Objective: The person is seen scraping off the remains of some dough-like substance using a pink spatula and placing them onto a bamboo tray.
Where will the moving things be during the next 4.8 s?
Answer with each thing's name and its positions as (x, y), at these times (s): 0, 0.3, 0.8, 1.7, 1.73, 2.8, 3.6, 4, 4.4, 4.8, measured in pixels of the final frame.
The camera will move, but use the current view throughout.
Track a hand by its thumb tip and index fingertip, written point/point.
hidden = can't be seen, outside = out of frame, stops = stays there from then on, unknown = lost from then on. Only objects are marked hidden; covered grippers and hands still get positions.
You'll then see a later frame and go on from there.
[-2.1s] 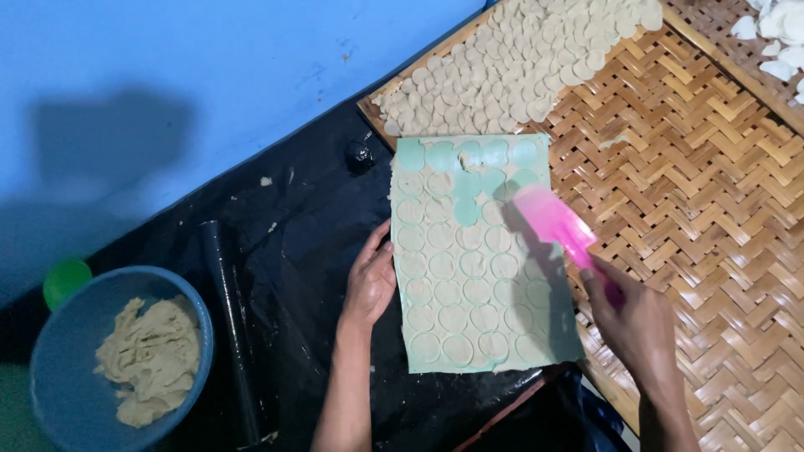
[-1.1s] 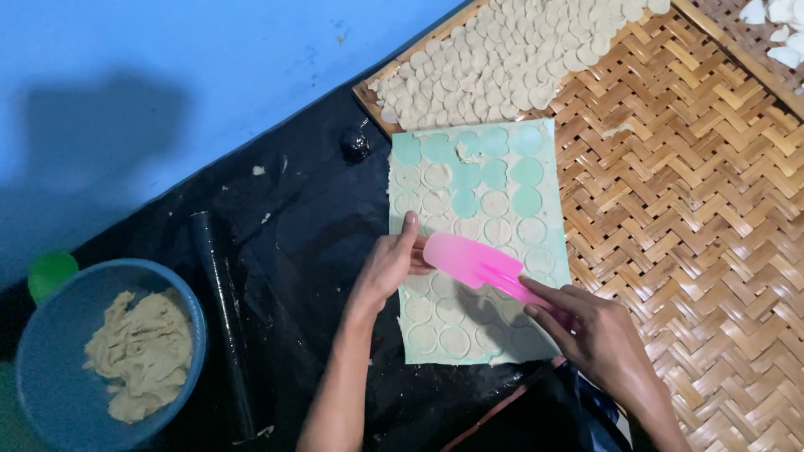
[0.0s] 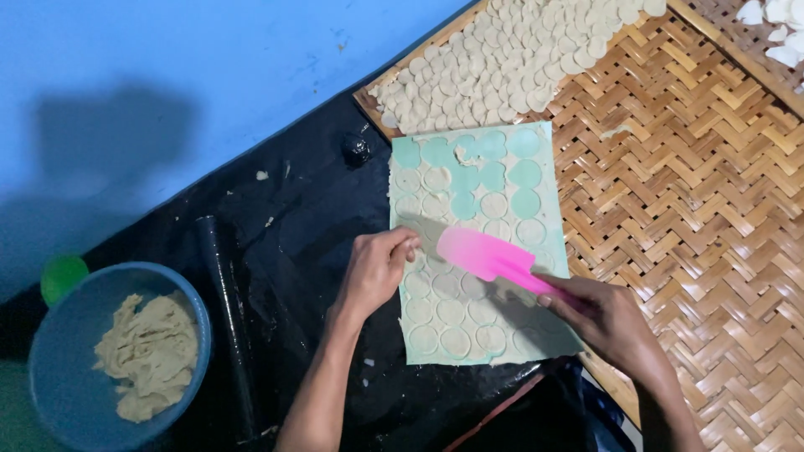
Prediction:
pink spatula: (498, 261) (521, 233) (549, 190) (489, 198) (488, 198) (555, 149) (597, 114) (577, 136) (493, 180) (489, 193)
green plastic sheet with cut dough: (481, 246) (481, 246) (471, 244) (473, 257) (473, 256) (476, 253) (484, 255) (489, 261) stops
round dough piece: (436, 178) (436, 178) (436, 178) (436, 178) (436, 178) (521, 121) (575, 86) hidden hidden hidden
left hand: (409, 240)/(415, 237) (227, 232)/(209, 181) (378, 233)/(379, 233) (373, 237)/(391, 219) (373, 237)/(391, 219) (375, 236)/(395, 218) (385, 234)/(404, 218) (390, 226)/(410, 208) (400, 226)/(422, 207) (399, 225)/(421, 207)
right hand: (544, 307)/(540, 282) (558, 283)/(563, 260) (556, 243)/(569, 234) (527, 236)/(521, 212) (527, 235)/(521, 213) (580, 202)/(582, 190) (621, 161)/(623, 136) (602, 187)/(612, 159) (532, 233)/(527, 204) (532, 242)/(523, 216)

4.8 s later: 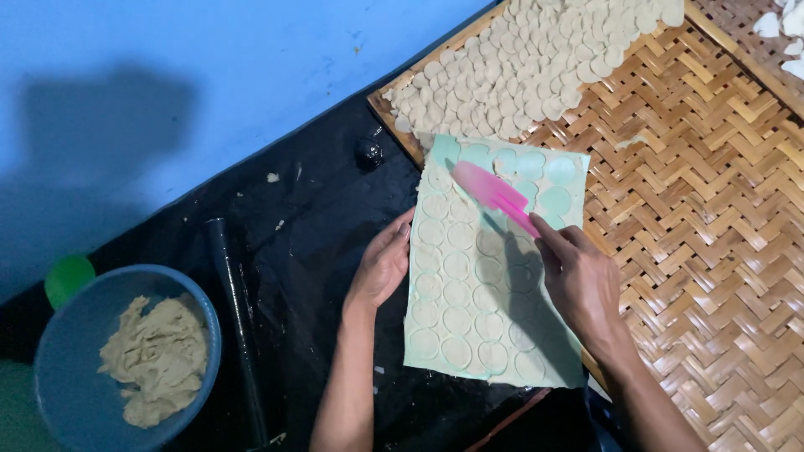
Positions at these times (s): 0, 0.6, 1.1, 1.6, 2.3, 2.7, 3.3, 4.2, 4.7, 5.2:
pink spatula: (498, 195) (506, 198) (518, 193) (503, 208) (519, 194) (533, 171) (499, 191) (584, 158) (618, 106) (520, 192)
green plastic sheet with cut dough: (496, 262) (498, 260) (502, 259) (503, 263) (503, 261) (502, 264) (502, 268) (503, 258) (502, 254) (516, 252)
round dough piece: (438, 180) (438, 180) (438, 180) (438, 180) (438, 180) (438, 180) (464, 176) (578, 114) (626, 42) (500, 157)
left hand: (405, 224)/(427, 206) (408, 223)/(430, 207) (408, 224)/(429, 208) (417, 233)/(430, 211) (421, 239)/(430, 215) (420, 239)/(430, 216) (421, 239)/(431, 215) (419, 233)/(427, 211) (419, 229)/(426, 210) (426, 209)/(440, 204)
right hand: (540, 245)/(530, 219) (543, 247)/(540, 220) (554, 249)/(553, 222) (550, 261)/(535, 230) (553, 249)/(554, 221) (561, 232)/(562, 205) (542, 234)/(535, 211) (614, 213)/(610, 200) (645, 159)/(646, 148) (570, 232)/(564, 219)

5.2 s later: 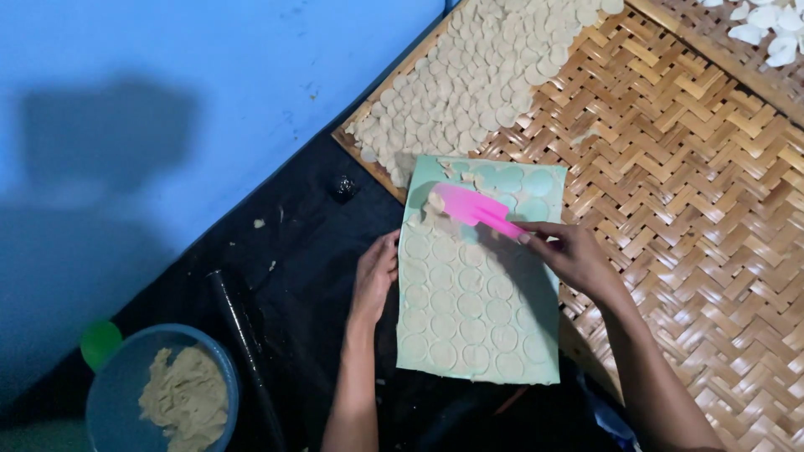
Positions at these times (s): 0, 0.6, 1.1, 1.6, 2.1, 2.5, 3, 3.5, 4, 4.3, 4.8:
pink spatula: (477, 210) (468, 207) (498, 208) (544, 167) (554, 118) (552, 111) (494, 191) (481, 214) (518, 202) (517, 220) (513, 245)
green plastic sheet with cut dough: (480, 270) (469, 275) (468, 275) (467, 276) (476, 273) (478, 271) (478, 269) (472, 273) (472, 272) (470, 281) (445, 271)
round dough piece: (436, 201) (427, 198) (457, 195) (504, 144) (523, 94) (527, 87) hidden hidden hidden hidden hidden
left hand: (391, 241)/(406, 231) (402, 199)/(399, 211) (404, 201)/(397, 211) (416, 209)/(409, 207) (445, 206)/(442, 195) (437, 200)/(437, 195) (426, 202)/(434, 192) (386, 215)/(384, 201) (389, 247)/(390, 254) (386, 257)/(393, 262) (359, 263)/(365, 269)
right hand: (528, 242)/(522, 229) (511, 240)/(507, 225) (539, 246)/(539, 234) (576, 217)/(575, 202) (573, 157)/(580, 144) (575, 152)/(578, 130) (537, 234)/(532, 214) (519, 249)/(518, 230) (547, 254)/(547, 260) (551, 271)/(556, 269) (547, 293)/(552, 271)

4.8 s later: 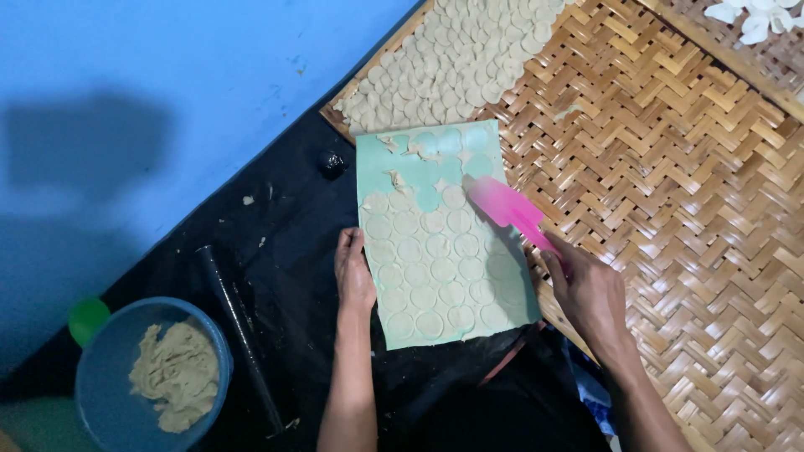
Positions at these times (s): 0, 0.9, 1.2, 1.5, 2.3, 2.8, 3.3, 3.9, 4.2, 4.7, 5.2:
pink spatula: (511, 210) (499, 206) (494, 207) (483, 202) (564, 83) (549, 103) (442, 201) (434, 202) (430, 201) (421, 199) (435, 206)
round dough piece: (454, 197) (454, 197) (450, 194) (445, 184) (545, 52) hidden hidden hidden hidden hidden hidden
left hand: (358, 231)/(365, 237) (355, 231)/(363, 236) (354, 232)/(362, 235) (357, 233)/(364, 236) (356, 230)/(368, 221) (356, 228)/(367, 217) (367, 224)/(377, 212) stops
right hand: (545, 256)/(550, 235) (531, 245)/(533, 228) (531, 248)/(533, 234) (530, 243)/(521, 238) (576, 126)/(583, 115) (567, 162)/(573, 139) (483, 248)/(481, 225) (470, 243)/(470, 223) (468, 238)/(467, 221) (466, 231)/(461, 220) (479, 240)/(480, 227)

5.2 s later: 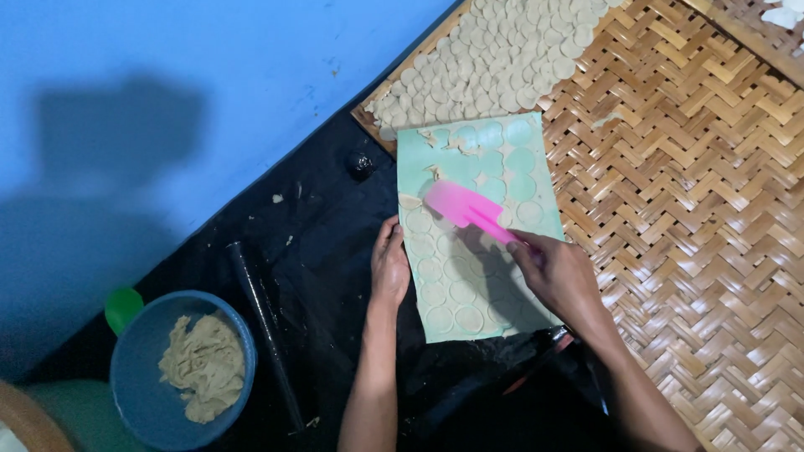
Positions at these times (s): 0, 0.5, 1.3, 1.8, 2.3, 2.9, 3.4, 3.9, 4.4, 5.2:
pink spatula: (469, 210) (455, 197) (352, 155) (355, 165) (424, 91) (567, 20) outside outside outside outside
round dough piece: (412, 201) (412, 201) hidden hidden (444, 150) (587, 68) (611, 7) (606, 17) (596, 30) hidden
right hand: (513, 247)/(514, 233) (493, 241)/(493, 221) (411, 198)/(411, 178) (411, 202)/(412, 185) (450, 150)/(456, 146) (594, 66)/(598, 57) (613, 8)/(623, 3) (609, 18)/(623, 7) (620, 17)/(622, 11) outside/(620, 11)

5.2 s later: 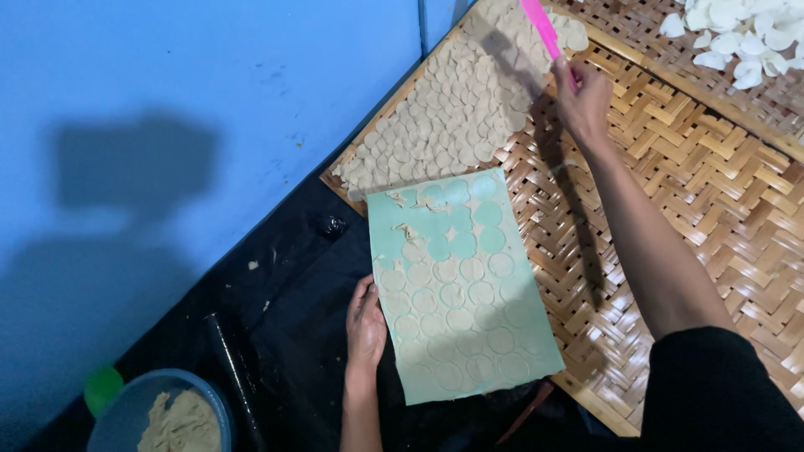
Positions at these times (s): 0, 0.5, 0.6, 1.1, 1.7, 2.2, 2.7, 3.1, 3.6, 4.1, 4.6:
pink spatula: (543, 28) (537, 228) (553, 249) (568, 290) (551, 284) (548, 280) (602, 145) (589, 100) (596, 95) (566, 192) (476, 284)
green plastic sheet with cut dough: (457, 286) (462, 288) (464, 287) (460, 282) (460, 285) (461, 287) (465, 291) (467, 290) (467, 288) (468, 313) (456, 277)
round dough piece: (500, 265) (500, 265) (500, 265) (500, 265) (503, 265) (503, 256) (565, 115) (556, 75) (568, 66) hidden hidden
left hand: (373, 286)/(382, 274) (379, 287)/(389, 274) (382, 286)/(390, 275) (379, 288)/(385, 275) (380, 291)/(386, 278) (381, 292)/(387, 280) (383, 292)/(391, 279) (384, 291)/(391, 279) (382, 292)/(389, 280) (370, 274)/(392, 266) (355, 278)/(375, 264)
right hand: (558, 61)/(556, 74) (574, 277)/(581, 259) (589, 300)/(593, 277) (606, 340)/(610, 316) (592, 328)/(595, 309) (602, 327)/(592, 312) (621, 193)/(625, 178) (607, 136)/(608, 128) (616, 145)/(616, 122) (597, 251)/(597, 226) (526, 334)/(522, 309)

